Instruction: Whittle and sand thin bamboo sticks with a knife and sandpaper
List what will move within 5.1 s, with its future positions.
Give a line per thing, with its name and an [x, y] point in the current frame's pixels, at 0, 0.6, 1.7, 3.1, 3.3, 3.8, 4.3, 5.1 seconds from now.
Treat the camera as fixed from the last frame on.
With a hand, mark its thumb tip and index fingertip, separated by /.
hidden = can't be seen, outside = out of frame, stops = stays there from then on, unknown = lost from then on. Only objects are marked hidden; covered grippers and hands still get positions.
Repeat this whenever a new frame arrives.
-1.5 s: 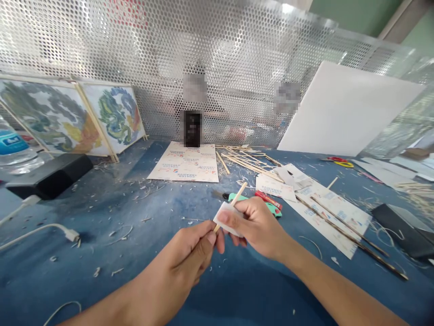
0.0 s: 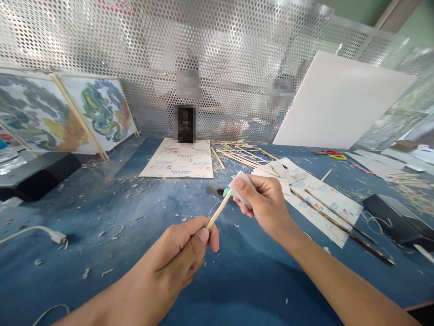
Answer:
thin bamboo stick: [218, 211] [219, 210] [218, 211] [215, 219] [213, 218] [211, 221] [210, 216] [213, 213]
small white sandpaper piece: [241, 188] [241, 187] [221, 217] hidden [228, 213] [223, 221] [230, 207] [220, 221]
left hand: [209, 227]/[216, 256] [208, 227]/[215, 254] [208, 223]/[213, 252] [205, 240]/[219, 247] [204, 239]/[215, 252] [204, 239]/[212, 256] [204, 229]/[206, 254] [208, 226]/[210, 251]
right hand: [230, 188]/[238, 213] [231, 185]/[238, 210] [214, 209]/[223, 230] unknown

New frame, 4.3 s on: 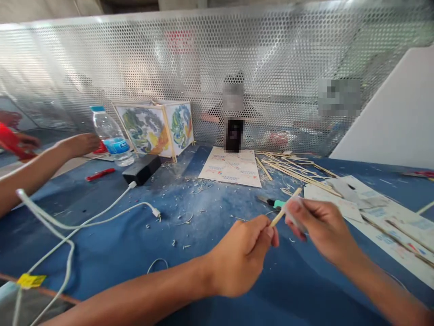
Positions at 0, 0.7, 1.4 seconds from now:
small white sandpaper piece: [296, 213] [288, 223] [308, 204]
right hand: [287, 204]/[294, 229] [284, 210]/[292, 234] [293, 205]/[304, 233]

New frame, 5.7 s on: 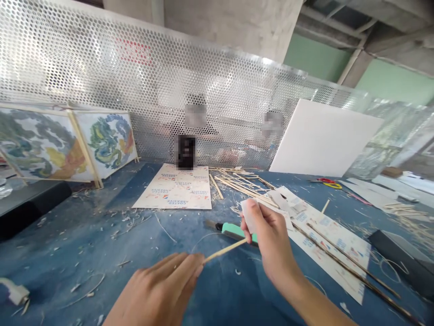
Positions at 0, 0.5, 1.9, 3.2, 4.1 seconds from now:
small white sandpaper piece: [250, 216] [226, 277] [238, 236] [223, 243] [234, 241]
right hand: [247, 203]/[243, 226] [216, 265]/[206, 286] [231, 231]/[240, 265] [222, 235]/[230, 254] [226, 234]/[238, 263]

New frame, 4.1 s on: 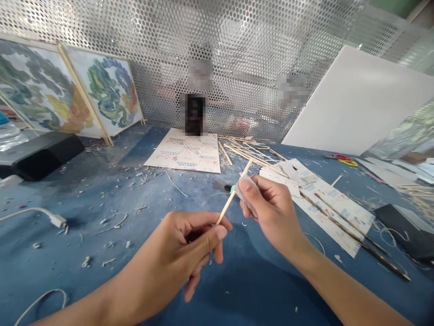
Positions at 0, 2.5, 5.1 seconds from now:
small white sandpaper piece: [245, 193] [289, 155] hidden
right hand: [238, 185]/[247, 212] [275, 165]/[276, 160] unknown

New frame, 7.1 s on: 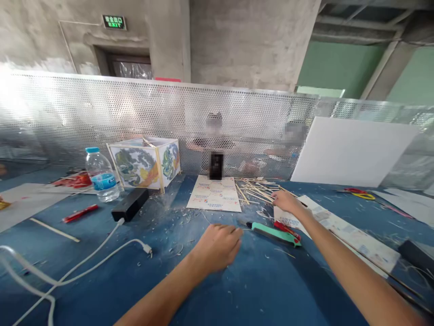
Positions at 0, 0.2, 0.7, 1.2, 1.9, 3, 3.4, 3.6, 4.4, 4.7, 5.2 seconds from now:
long bamboo stick: hidden [270, 188] [275, 189] [272, 190] [253, 215] [234, 221] [235, 219] [237, 219] [243, 238] [257, 228] [260, 204]
green utility knife: [273, 233] [273, 233] [273, 233] [273, 233] [273, 233] [253, 228] [253, 228] [253, 227] [268, 225] [279, 217] [286, 214]
left hand: [240, 241]/[241, 238] [239, 236]/[240, 234] [236, 238]/[233, 230] [236, 234]/[236, 233] [232, 224]/[233, 228] [234, 225]/[234, 239] [236, 236]/[234, 245] [234, 233]/[234, 243] [244, 235]/[249, 249] [249, 248]/[256, 256] [242, 233]/[246, 249]
right hand: [271, 199]/[272, 195] [276, 200]/[277, 195] [277, 198]/[278, 194] [281, 197]/[281, 193] [270, 211]/[263, 207] [257, 239]/[250, 221] [256, 239]/[251, 221] [255, 238]/[251, 221] [260, 225]/[256, 219] [268, 212]/[267, 211] [278, 203]/[277, 207]

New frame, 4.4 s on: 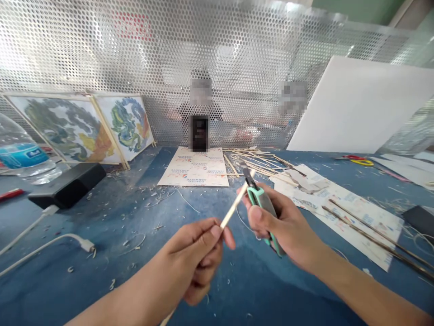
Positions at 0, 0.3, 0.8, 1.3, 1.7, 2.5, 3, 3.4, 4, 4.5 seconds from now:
long bamboo stick: [220, 228] [244, 211] [249, 176] [236, 176] [235, 176] [244, 178] [257, 214] [206, 208] [253, 209] [253, 211]
green utility knife: [262, 211] [279, 195] [289, 187] [247, 210] [245, 219] [311, 187] [298, 245] [250, 276] [283, 204] [282, 202]
left hand: [222, 224]/[230, 246] [231, 241]/[241, 250] [221, 221]/[226, 243] [218, 225]/[211, 257] [217, 226]/[210, 255] [196, 196]/[191, 211] [195, 192]/[209, 192] [213, 209]/[223, 229] [230, 235]/[236, 263] [234, 237]/[243, 263]
right hand: [248, 208]/[242, 198] [261, 188]/[260, 185] [276, 172]/[274, 178] [241, 216]/[241, 209] [239, 225]/[238, 215] [343, 158]/[291, 162] [333, 323]/[245, 206] outside/[200, 263] [263, 191]/[264, 196] [259, 195]/[260, 194]

